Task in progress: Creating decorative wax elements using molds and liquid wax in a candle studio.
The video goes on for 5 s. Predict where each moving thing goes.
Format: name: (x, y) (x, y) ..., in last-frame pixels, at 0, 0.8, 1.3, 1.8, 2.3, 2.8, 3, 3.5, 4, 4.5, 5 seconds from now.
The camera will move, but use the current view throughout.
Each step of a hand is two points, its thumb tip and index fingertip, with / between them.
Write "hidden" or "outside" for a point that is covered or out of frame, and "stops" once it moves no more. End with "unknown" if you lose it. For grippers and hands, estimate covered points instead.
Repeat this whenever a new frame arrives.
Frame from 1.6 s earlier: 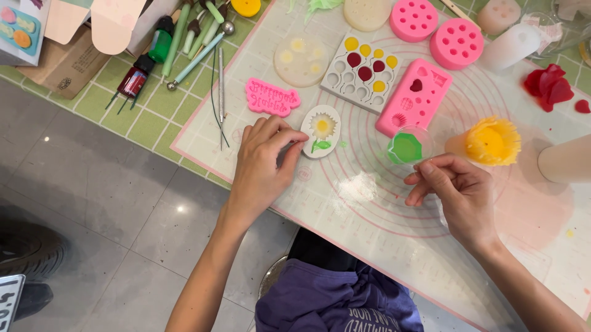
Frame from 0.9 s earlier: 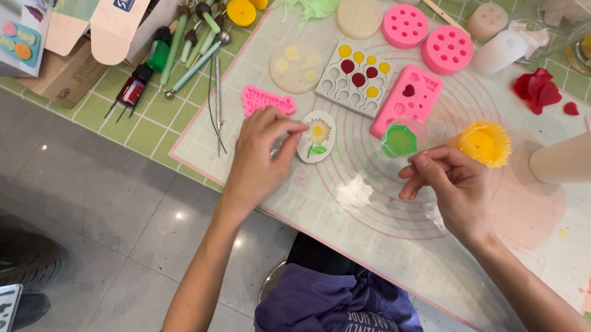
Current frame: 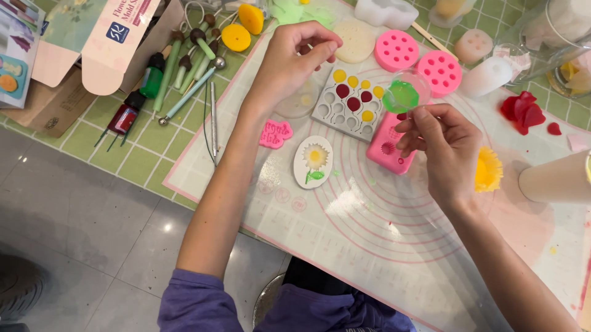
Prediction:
small clear plastic cup of green wax: (405, 93) (410, 91) (419, 79) (402, 73) (375, 63) (367, 63) stops
left hand: (334, 47)/(339, 47) (318, 42)/(324, 42) (358, 22)/(364, 24) (361, 33)/(368, 33) (349, 36)/(361, 31) (346, 36)/(358, 32) (346, 35)/(357, 31) stops
right hand: (422, 112)/(410, 117) (421, 111)/(414, 115) (439, 95)/(429, 101) (421, 88)/(412, 92) (394, 78)/(387, 82) (384, 77)/(379, 82) (383, 78)/(379, 82) stops

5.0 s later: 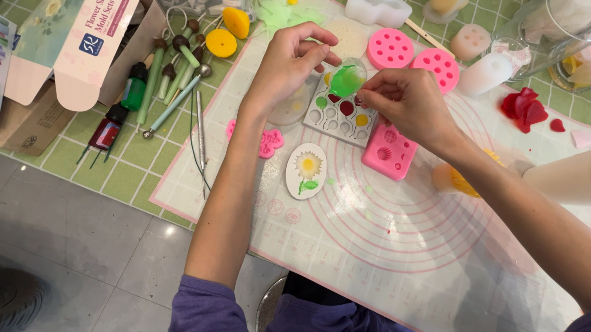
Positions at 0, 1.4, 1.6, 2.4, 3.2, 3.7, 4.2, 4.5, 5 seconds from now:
small clear plastic cup of green wax: (348, 77) (358, 89) (357, 89) (357, 88) (358, 91) (359, 101) (352, 96) (343, 92) (337, 90)
left hand: (326, 48)/(335, 44) (284, 13)/(293, 10) (284, 14)/(293, 11) unknown
right hand: (363, 95)/(362, 97) (376, 105)/(374, 107) (376, 105)/(373, 107) (375, 104)/(373, 106) (377, 108)/(374, 111) (379, 117)/(374, 119) (371, 112)/(367, 115) (360, 108)/(358, 112) (355, 105)/(353, 108)

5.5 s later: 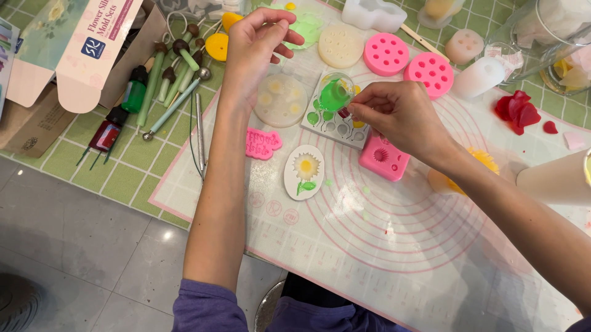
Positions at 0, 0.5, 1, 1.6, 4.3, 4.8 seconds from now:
small clear plastic cup of green wax: (336, 92) (338, 91) (410, 60) (428, 82) (391, 95) (391, 94)
right hand: (353, 107)/(351, 110) (356, 105)/(354, 110) (435, 77)/(424, 81) (449, 100)/(439, 103) (411, 108)/(406, 108) (411, 109)/(405, 109)

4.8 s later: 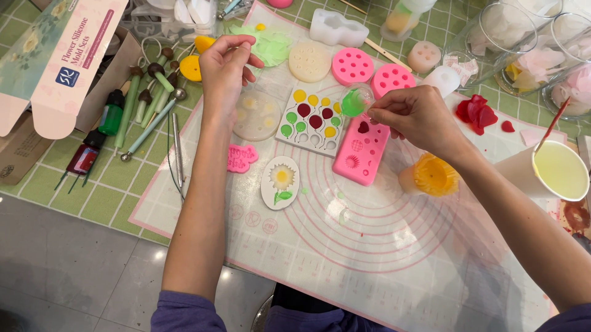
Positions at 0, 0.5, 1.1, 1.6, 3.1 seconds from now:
small clear plastic cup of green wax: (356, 100) (358, 97) (428, 69) (422, 90) (419, 100)
right hand: (375, 112)/(371, 112) (376, 108)/(372, 112) (449, 87)/(439, 91) (436, 107)/(432, 111) (435, 117)/(429, 120)

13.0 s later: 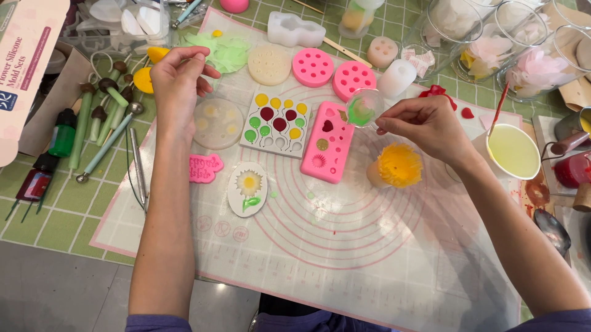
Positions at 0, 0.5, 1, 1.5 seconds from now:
small clear plastic cup of green wax: (365, 108) (363, 115) (364, 114) (330, 56)
right hand: (385, 123)/(380, 123) (382, 130)/(379, 130) (385, 129)/(382, 128) (349, 71)/(345, 69)

